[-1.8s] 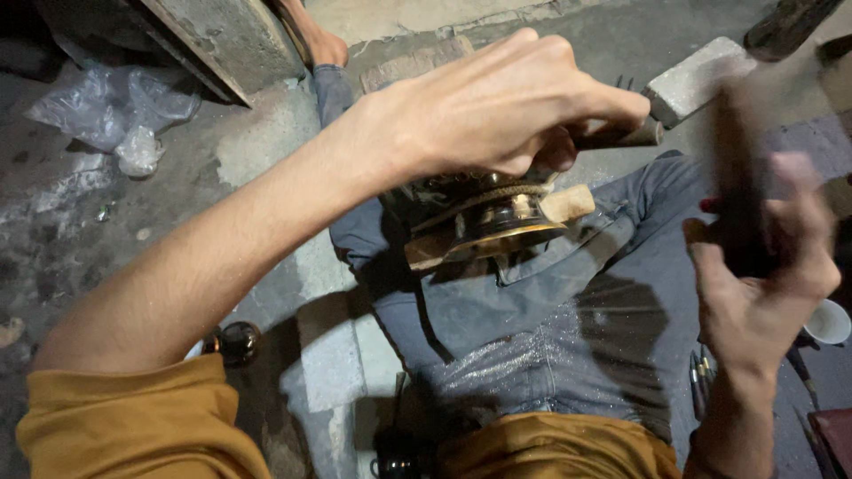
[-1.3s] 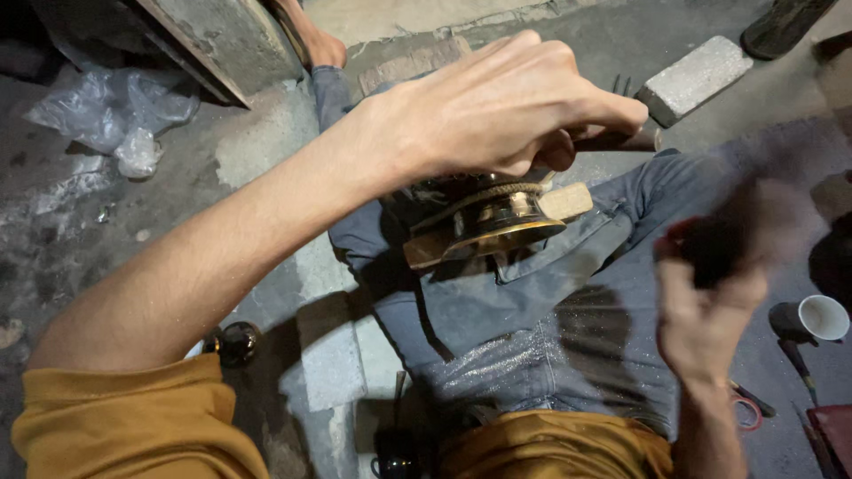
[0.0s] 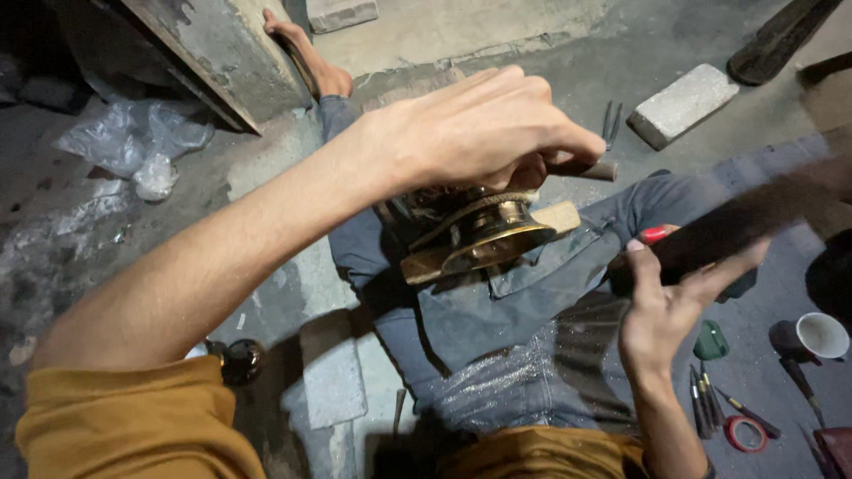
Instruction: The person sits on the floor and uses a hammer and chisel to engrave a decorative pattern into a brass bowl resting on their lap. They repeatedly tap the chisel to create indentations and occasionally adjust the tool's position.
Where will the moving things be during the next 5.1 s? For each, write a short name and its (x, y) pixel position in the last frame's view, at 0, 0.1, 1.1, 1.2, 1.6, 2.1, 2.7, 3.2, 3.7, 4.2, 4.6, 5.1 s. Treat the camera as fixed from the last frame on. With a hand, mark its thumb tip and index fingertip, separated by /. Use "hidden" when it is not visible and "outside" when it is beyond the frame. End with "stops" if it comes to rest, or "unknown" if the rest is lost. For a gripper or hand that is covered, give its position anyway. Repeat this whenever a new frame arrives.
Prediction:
flat wooden mallet stick: (739, 229) (643, 194) (667, 191) (749, 217) (665, 184) (723, 196) (759, 128) (692, 62) (636, 15) outside (484, 49) (561, 9)
metal engraving chisel: (579, 168) (576, 163) (560, 168) (562, 168) (558, 164) (542, 88) (562, 119) (534, 103) (457, 107) (439, 124) (445, 118) (482, 99)
left hand: (535, 161)/(603, 143) (526, 161)/(595, 146) (509, 156)/(571, 148) (508, 153)/(579, 144) (501, 156)/(559, 145) (510, 128)/(546, 73) (522, 144)/(564, 104) (504, 132)/(537, 90) (479, 125)/(482, 87) (461, 133)/(455, 123) (462, 135)/(458, 120) (480, 129)/(483, 93)
right hand: (632, 260)/(681, 194) (638, 245)/(684, 201) (659, 229)/(696, 168) (667, 214)/(719, 175) (667, 209)/(693, 151) (668, 217)/(698, 192) (660, 144)/(678, 145) (640, 90)/(659, 43) (629, 79)/(667, 49) (606, 7)/outside outside (634, 21)/outside

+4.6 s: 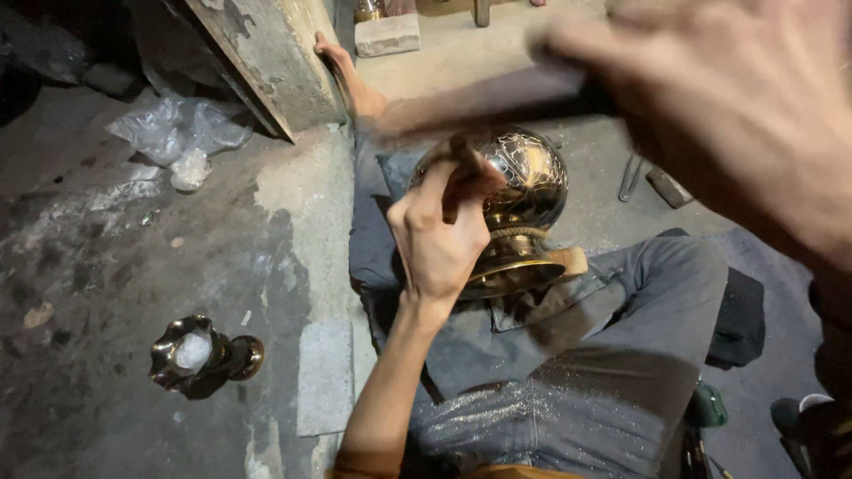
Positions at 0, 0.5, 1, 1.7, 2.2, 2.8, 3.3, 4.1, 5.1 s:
flat wooden mallet stick: (513, 101) (589, 74) (738, 97) (754, 106) (777, 93) (597, 134) (655, 60) (551, 103) (698, 134)
metal engraving chisel: (469, 157) (505, 144) (544, 159) (565, 144) (570, 151) (496, 143) (468, 168) (481, 161) (560, 152)
left hand: (482, 174)/(480, 161) (500, 171)/(507, 139) (521, 187)/(550, 147) (546, 174)/(585, 133) (540, 176)/(575, 143) (500, 162)/(515, 129) (487, 177)/(478, 165) (487, 169)/(490, 151) (533, 179)/(571, 144)
right hand: (610, 65)/(562, 28) (657, 94)/(639, 30) (672, 159)/(687, 120) (645, 169)/(679, 156) (659, 142)/(689, 131) (634, 169)/(635, 134) (611, 126)/(643, 87) (641, 78)/(613, 30) (643, 174)/(673, 155)

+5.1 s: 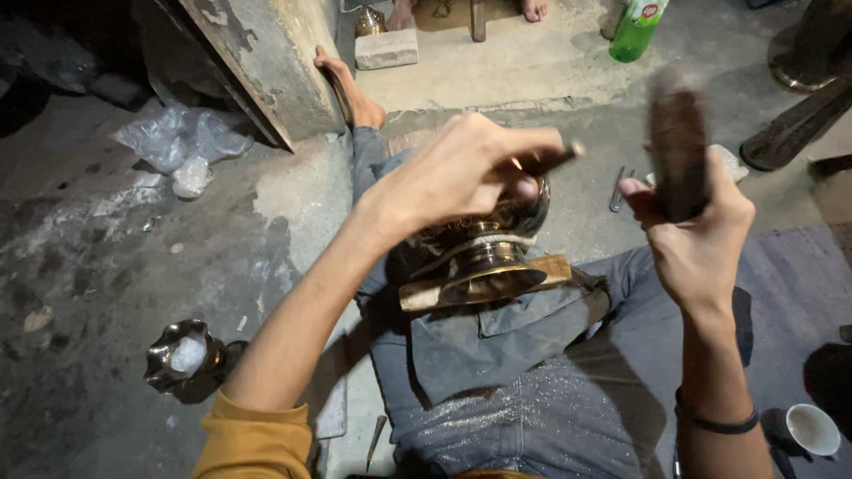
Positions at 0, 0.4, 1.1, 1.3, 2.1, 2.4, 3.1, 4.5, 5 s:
flat wooden mallet stick: (679, 146) (754, 97) (607, 110) (656, 67) (704, 244) (638, 166) (472, 146) (767, 64) (622, 146)
metal engraving chisel: (546, 162) (557, 155) (522, 146) (518, 145) (440, 184) (472, 188) (449, 210) (504, 186) (515, 183)
left hand: (520, 188)/(556, 155) (540, 185)/(561, 142) (499, 177)/(519, 150) (502, 175)/(518, 139) (459, 200)/(458, 184) (464, 203)/(479, 172) (454, 212)/(463, 203) (480, 208)/(498, 169) (500, 214)/(521, 173)
right hand: (628, 185)/(656, 167) (650, 163)/(671, 148) (621, 141)/(632, 114) (633, 97)/(657, 63) (647, 271)/(660, 273) (677, 195)/(662, 152) (629, 110)/(536, 81) (673, 108)/(712, 56) (695, 140)/(735, 85)

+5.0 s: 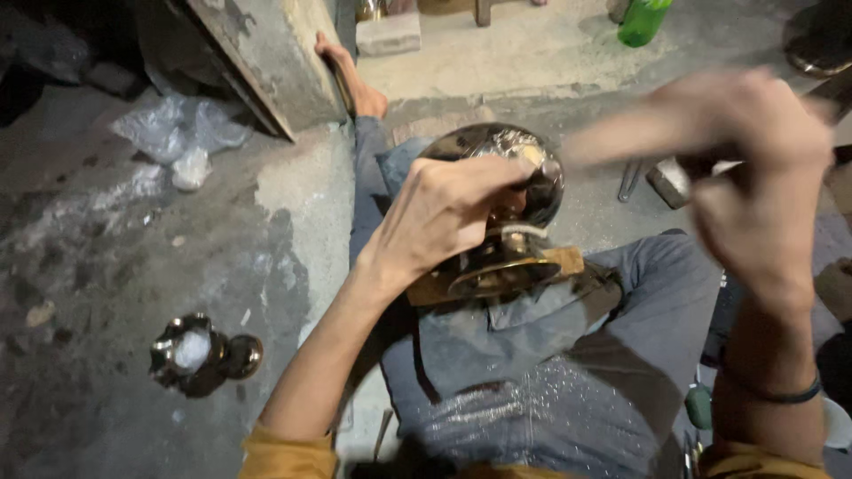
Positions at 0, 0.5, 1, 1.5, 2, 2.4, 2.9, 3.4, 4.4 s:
flat wooden mallet stick: (639, 133) (663, 195) (739, 226) (693, 258) (652, 90) (454, 153) (465, 191) (485, 176) (702, 131)
metal engraving chisel: (526, 173) (563, 204) (557, 220) (440, 176) (463, 176) (458, 201) (460, 208) (462, 215) (536, 164)
left hand: (510, 205)/(532, 163) (520, 208)/(562, 189) (502, 206)/(565, 203) (471, 193)/(462, 183) (465, 185)/(472, 169) (465, 195)/(479, 174) (469, 210)/(469, 199) (479, 201)/(476, 195) (515, 186)/(536, 160)
right hand: (717, 126)/(762, 67) (654, 203)/(666, 148) (636, 226)/(648, 199) (649, 275)/(662, 273) (645, 123)/(693, 107) (567, 130)/(508, 75) (605, 112)/(525, 67) (595, 123)/(540, 77) (738, 158)/(715, 90)

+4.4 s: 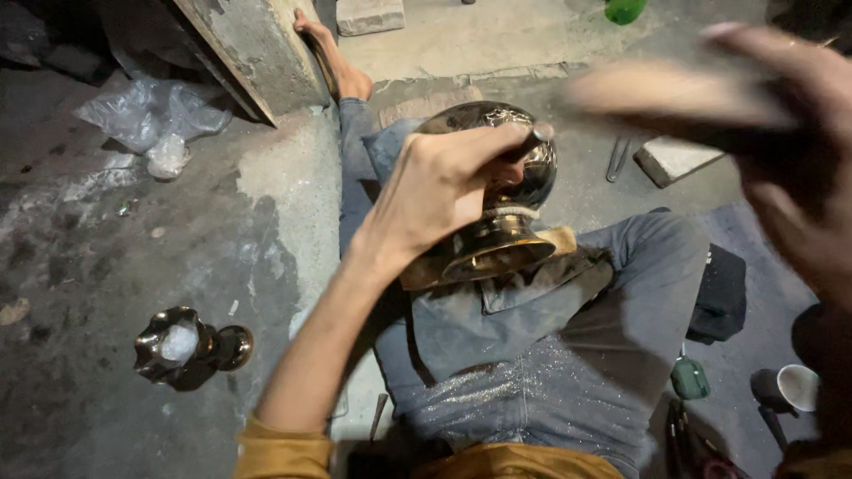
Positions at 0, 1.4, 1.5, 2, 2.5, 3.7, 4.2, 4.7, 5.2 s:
flat wooden mallet stick: (692, 106) (517, 129) (457, 117) (491, 146) (491, 151) (658, 219) (587, 229) (529, 292) (565, 278)
metal engraving chisel: (527, 144) (456, 179) (453, 183) hidden hidden (350, 232) (429, 292) (454, 312) (458, 321)
round engraved brass bowl: (499, 186) (499, 186) (499, 186) (499, 186) (499, 186) (499, 186) (479, 179) (478, 187) (477, 188)
left hand: (506, 166)/(528, 139) (475, 168)/(469, 160) (473, 170)/(471, 164) (471, 180)/(467, 176) (464, 185)/(470, 182) (378, 222)/(367, 220) (450, 296)/(444, 285) (474, 319)/(459, 293) (466, 321)/(444, 274)
right hand: (727, 133)/(706, 64) (646, 118)/(609, 63) (635, 118)/(565, 64) (631, 143)/(565, 83) (649, 154)/(568, 100) (629, 252)/(647, 207) (560, 263)/(578, 244) (548, 275)/(555, 242) (540, 288)/(563, 247)

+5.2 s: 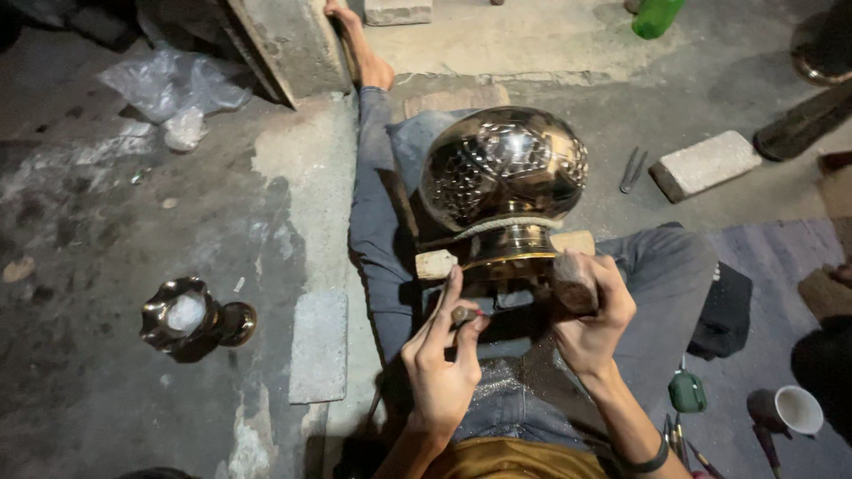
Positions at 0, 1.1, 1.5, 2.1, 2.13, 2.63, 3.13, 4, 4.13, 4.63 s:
flat wooden mallet stick: (574, 282) (650, 266) (715, 278) (806, 59) (798, 59) (573, 54) (531, 73) (458, 106) (446, 111) (424, 42)
metal engraving chisel: (465, 315) (383, 254) (470, 128) (543, 106) (543, 105) (519, 117) (476, 129) (465, 153) (466, 154) (448, 160)
left hand: (472, 317)/(456, 268) (409, 249)/(404, 243) (492, 153)/(494, 126) (515, 132)/(551, 87) (517, 133)/(551, 85) (520, 142)/(526, 118) (492, 147)/(486, 136) (485, 161)/(479, 162) (486, 159)/(478, 160) (477, 168)/(460, 164)
right hand: (547, 291)/(575, 251) (606, 298)/(620, 275) (654, 275)/(686, 254) (717, 106)/(746, 60) (718, 102)/(745, 58) (667, 55)/outside (610, 6)/outside unknown

